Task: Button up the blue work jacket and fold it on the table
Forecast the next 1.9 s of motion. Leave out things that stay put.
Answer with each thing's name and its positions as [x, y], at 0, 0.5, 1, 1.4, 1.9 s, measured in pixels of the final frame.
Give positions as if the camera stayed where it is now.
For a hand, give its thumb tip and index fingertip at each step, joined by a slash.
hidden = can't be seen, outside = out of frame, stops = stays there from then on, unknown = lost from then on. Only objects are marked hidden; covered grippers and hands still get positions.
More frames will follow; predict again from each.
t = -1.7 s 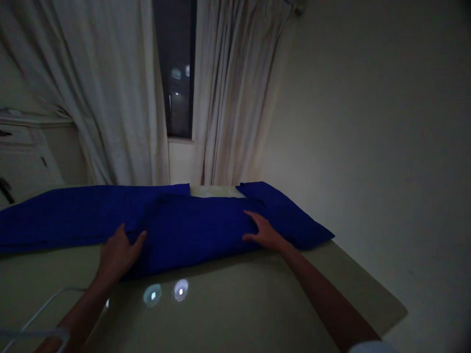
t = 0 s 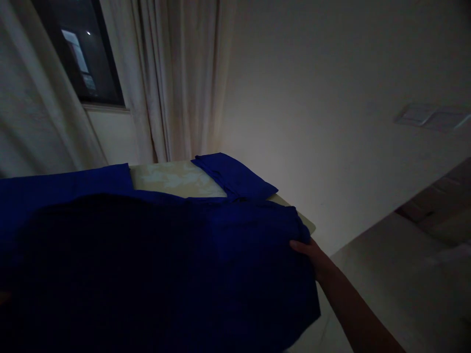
plain blue work trousers: [166, 270] [260, 220] [239, 183] [235, 177] [238, 180]
blue work jacket with reflective stripes: [48, 188] [48, 188] [48, 188] [48, 188] [24, 193]
right hand: [285, 240]/[279, 228] [284, 162]/[284, 162] [205, 184]/[210, 170] [241, 203]/[236, 188] [255, 206]/[247, 195]

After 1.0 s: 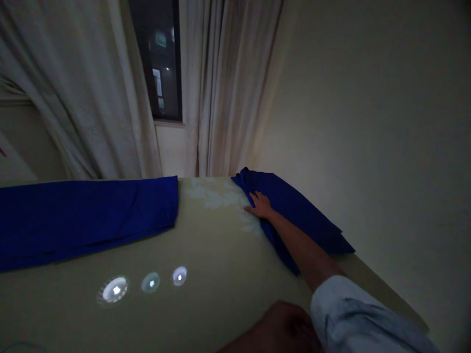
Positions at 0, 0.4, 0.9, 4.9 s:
plain blue work trousers: [288, 216] [285, 209] [261, 182] [261, 182]
blue work jacket with reflective stripes: [74, 218] [74, 218] [87, 233] outside
left hand: [311, 336]/[306, 328] [173, 228]/[166, 213] [169, 223]/[167, 215] unknown
right hand: [246, 209]/[253, 192] [291, 246]/[284, 223] [310, 254]/[297, 234] [292, 326]/[260, 299]

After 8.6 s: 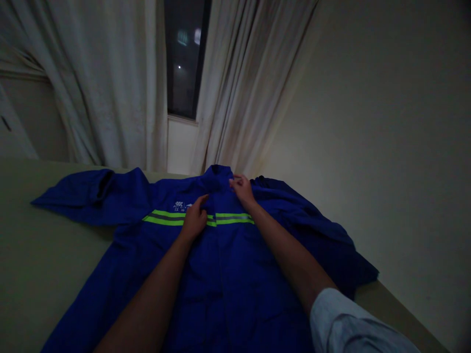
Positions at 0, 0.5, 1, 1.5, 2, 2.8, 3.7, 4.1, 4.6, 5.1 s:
blue work jacket with reflective stripes: [221, 273] [223, 276] [219, 288] [230, 303] [230, 301] [231, 304] [234, 308] [240, 310] [241, 310] [246, 313]
left hand: [202, 211]/[210, 197] [208, 214]/[214, 207] [213, 220]/[216, 219] [233, 289]/[232, 285] [234, 282]/[230, 278] [235, 285]/[235, 275] [239, 320]/[227, 330] [246, 351]/[237, 349] [251, 328]/[239, 320] [261, 320]/[250, 301]
right hand: [228, 180]/[227, 179] [230, 203]/[228, 195] [231, 288]/[233, 273] [236, 290]/[233, 291] [233, 295]/[233, 288] [236, 282]/[239, 282] outside outside outside [256, 318]/[263, 317]

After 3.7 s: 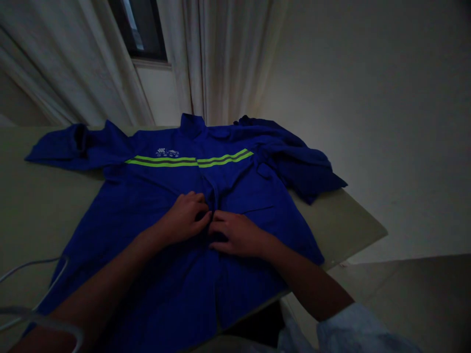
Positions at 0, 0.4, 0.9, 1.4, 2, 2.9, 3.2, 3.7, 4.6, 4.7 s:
left hand: [211, 214]/[205, 221] [213, 226]/[209, 227] [215, 214]/[210, 214] [218, 206]/[217, 202] [207, 235]/[214, 238] [210, 230]/[211, 227] [212, 229]/[219, 225] [214, 223]/[215, 219] [211, 228]/[211, 220] [213, 225]/[212, 220]
right hand: [211, 247]/[210, 238] [215, 240]/[215, 239] [210, 231]/[215, 230] [224, 212]/[228, 211] [224, 221]/[224, 212] [225, 225]/[223, 223] [222, 226]/[221, 229] [220, 226]/[219, 222] [218, 231]/[217, 231] [217, 230]/[217, 233]

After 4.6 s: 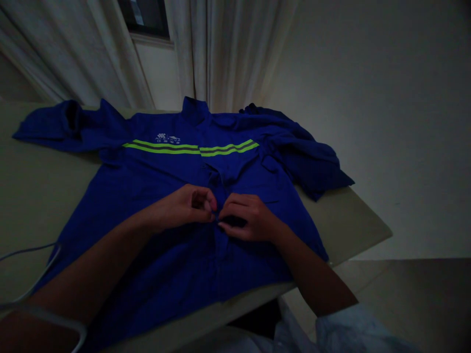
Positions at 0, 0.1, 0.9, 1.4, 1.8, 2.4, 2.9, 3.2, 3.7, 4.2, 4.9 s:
left hand: [214, 220]/[214, 212] [216, 217]/[215, 212] [200, 206]/[200, 204] [208, 196]/[213, 190] [208, 191]/[210, 191] [208, 192]/[207, 194] [207, 192]/[208, 193] [207, 191]/[207, 193] [205, 192]/[209, 192] [207, 188]/[209, 192] [211, 188]/[211, 191]
right hand: [221, 224]/[220, 223] [220, 223]/[220, 225] [216, 236]/[223, 227] [216, 206]/[218, 193] [219, 195]/[212, 189] [219, 190]/[212, 192] [214, 194]/[212, 191] stops

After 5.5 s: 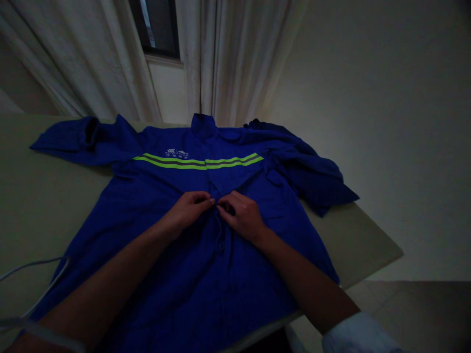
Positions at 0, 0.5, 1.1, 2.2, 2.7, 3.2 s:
right hand: [218, 207]/[218, 206] [216, 207]/[214, 209] [214, 207]/[213, 207] [217, 206]/[218, 204] [217, 207]/[218, 204] [223, 199]/[221, 187]

